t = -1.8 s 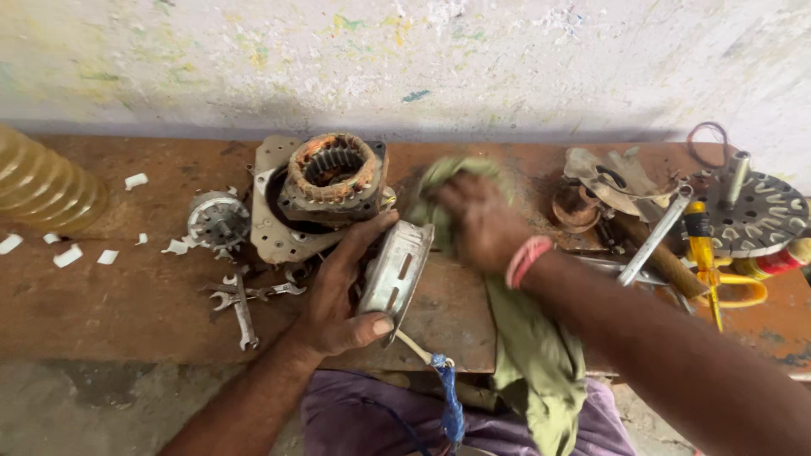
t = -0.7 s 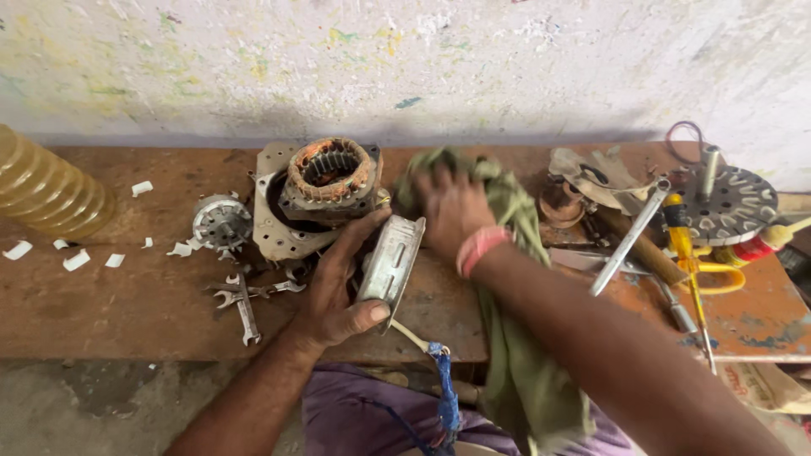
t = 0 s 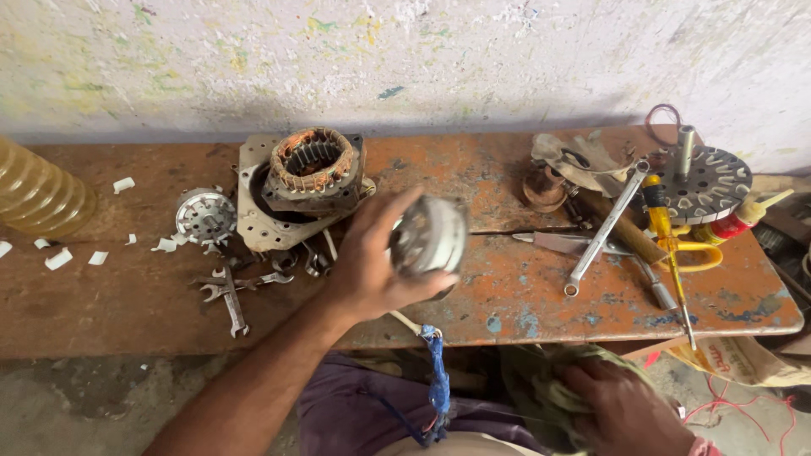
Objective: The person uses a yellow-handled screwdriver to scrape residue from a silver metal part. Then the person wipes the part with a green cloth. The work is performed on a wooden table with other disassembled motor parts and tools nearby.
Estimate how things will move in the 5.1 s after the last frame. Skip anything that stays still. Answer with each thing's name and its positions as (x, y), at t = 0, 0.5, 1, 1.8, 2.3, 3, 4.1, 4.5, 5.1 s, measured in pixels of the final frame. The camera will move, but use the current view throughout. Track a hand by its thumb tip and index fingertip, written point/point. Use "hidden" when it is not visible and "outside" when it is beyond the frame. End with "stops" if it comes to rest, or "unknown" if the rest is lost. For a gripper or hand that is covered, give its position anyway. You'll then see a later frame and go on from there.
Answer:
round silver motor end cover: (428, 241) (452, 205) (453, 206) (443, 203) (444, 200) (442, 200) (441, 186) stops
small green sandpaper piece: hidden hidden (514, 264) (482, 167) (481, 180) hidden hidden hidden hidden
left hand: (451, 287)/(421, 189) (478, 252)/(457, 172) (477, 254)/(457, 176) (453, 254)/(445, 167) (448, 252)/(452, 165) (454, 244)/(455, 164) (458, 230)/(442, 148) (451, 232)/(445, 153) (460, 237)/(444, 140)
right hand: (566, 424)/(549, 376) (556, 243)/(556, 224) (524, 266)/(523, 268) (483, 171)/(483, 160) (483, 183)/(478, 178) (479, 178)/(475, 176) (497, 203)/(473, 169) (492, 223)/(476, 174) (495, 173)/(486, 144)

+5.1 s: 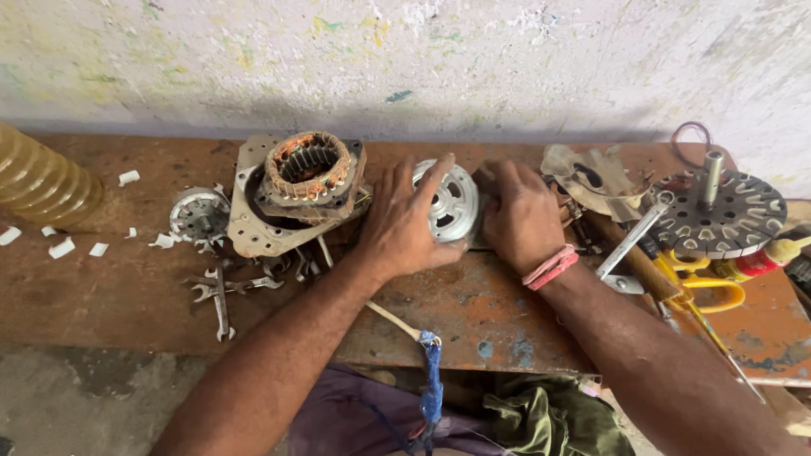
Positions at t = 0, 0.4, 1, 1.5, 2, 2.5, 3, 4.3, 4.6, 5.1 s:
small green sandpaper piece: hidden (499, 169) (493, 176) (481, 174) (457, 162) (449, 158) (465, 167) (483, 181) (468, 167) (477, 176)
left hand: (458, 254)/(445, 154) (468, 252)/(442, 160) (435, 151)/(432, 167) (437, 153)/(430, 173) (440, 154)/(430, 185) (436, 152)/(431, 175) (437, 156)/(425, 192) (434, 151)/(423, 185) stops
right hand: (497, 190)/(488, 160) (492, 198)/(495, 158) (499, 188)/(505, 182) (485, 179)/(487, 179) (467, 161)/(472, 164) (467, 162)/(470, 163) (474, 170)/(490, 176) (481, 180)/(506, 190) (473, 171)/(492, 176) (478, 177)/(503, 183)

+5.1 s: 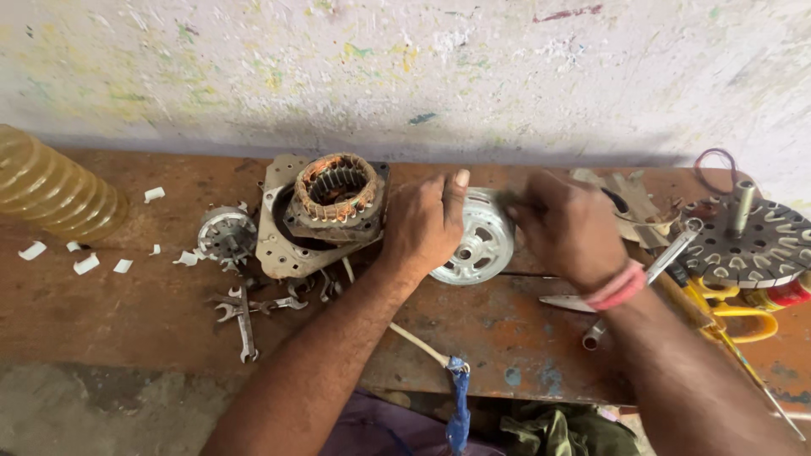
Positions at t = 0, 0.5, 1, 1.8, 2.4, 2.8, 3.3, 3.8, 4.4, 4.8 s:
small green sandpaper piece: (506, 200) (514, 205) (515, 205) (526, 201) (514, 191) (528, 203) (517, 194) (506, 182) (496, 173) (493, 174)
left hand: (464, 175)/(453, 205) (464, 177)/(451, 205) (471, 175)/(453, 203) (469, 151)/(459, 180) (471, 156)/(465, 179) (477, 157)/(466, 184) (480, 158)/(470, 177) (483, 155)/(479, 170) (481, 158)/(480, 169) (481, 161)/(475, 178)
right hand: (506, 201)/(532, 209) (510, 209)/(528, 213) (526, 217)/(539, 216) (531, 215)/(543, 212) (515, 196)/(530, 203) (527, 209)/(543, 214) (524, 197)/(531, 199) (512, 190)/(528, 195) (501, 184)/(520, 191) (501, 181)/(518, 191)

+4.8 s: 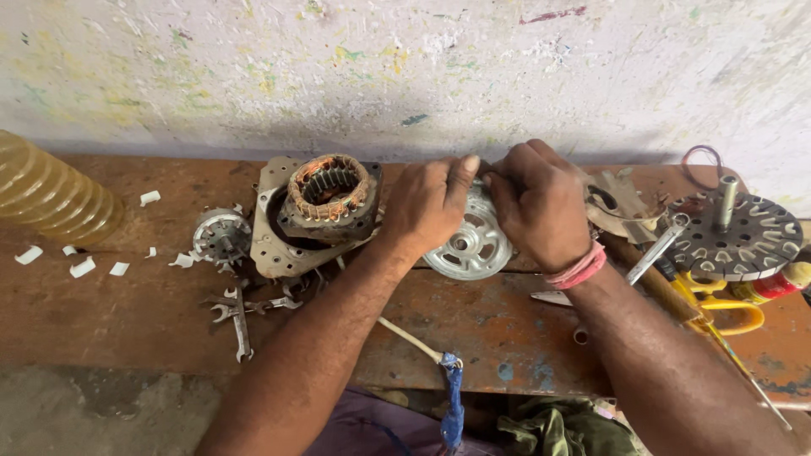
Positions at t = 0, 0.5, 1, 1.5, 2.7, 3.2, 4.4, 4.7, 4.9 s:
round silver motor end cover: (466, 232) (469, 219) (475, 226) (478, 225) (474, 228) (474, 227) (485, 220) stops
small green sandpaper piece: (485, 170) (521, 190) (519, 194) (515, 186) (511, 188) (511, 189) (528, 175) (519, 169) (503, 168)
left hand: (473, 157)/(469, 175) (459, 154)/(449, 183) (460, 158)/(453, 188) (464, 159)/(456, 177) (461, 161)/(453, 181) (459, 163)/(450, 190) (435, 155)/(445, 197) (464, 168)/(461, 192) (473, 163)/(465, 188)
right hand: (494, 177)/(511, 186) (524, 203)/(537, 207) (522, 195)/(529, 194) (511, 186)/(528, 195) (505, 184)/(516, 186) (511, 183)/(525, 190) (531, 179)/(543, 181) (525, 175)/(534, 174) (511, 171)/(515, 170)

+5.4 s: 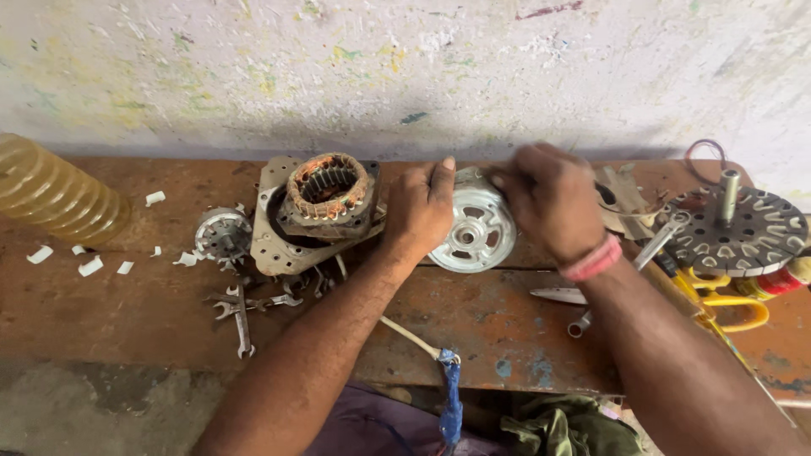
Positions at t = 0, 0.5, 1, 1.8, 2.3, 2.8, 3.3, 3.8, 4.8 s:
round silver motor end cover: (470, 222) (468, 227) (470, 227) (468, 200) (469, 187) stops
small green sandpaper piece: (490, 172) (466, 171) (471, 173) (539, 154) (494, 171) (493, 172) (494, 168) hidden hidden
left hand: (451, 160)/(446, 187) (453, 160)/(452, 182) (456, 160)/(453, 196) (446, 164)/(444, 184) (485, 193)/(462, 177) (472, 219)/(472, 176) (475, 212)/(467, 183) stops
right hand: (491, 174)/(512, 182) (478, 173)/(490, 175) (476, 171)/(486, 170) (537, 158)/(546, 167) (501, 180)/(494, 165) (498, 169)/(491, 163) (501, 174)/(489, 168) (499, 170)/(485, 168) (511, 176)/(493, 165)

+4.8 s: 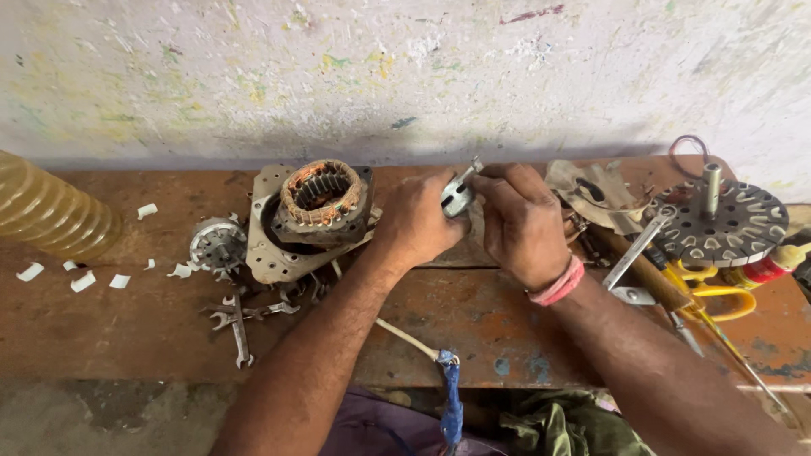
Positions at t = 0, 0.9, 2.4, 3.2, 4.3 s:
small green sandpaper piece: hidden (485, 182) hidden hidden (507, 159)
left hand: (464, 218)/(460, 189) (463, 223)/(458, 192) (464, 222)/(461, 183) (460, 220)/(455, 187) (483, 205)/(469, 184)
right hand: (503, 182)/(484, 172) (492, 186)/(484, 175) (485, 194)/(475, 183) (481, 197)/(471, 186) (519, 171)/(513, 150)

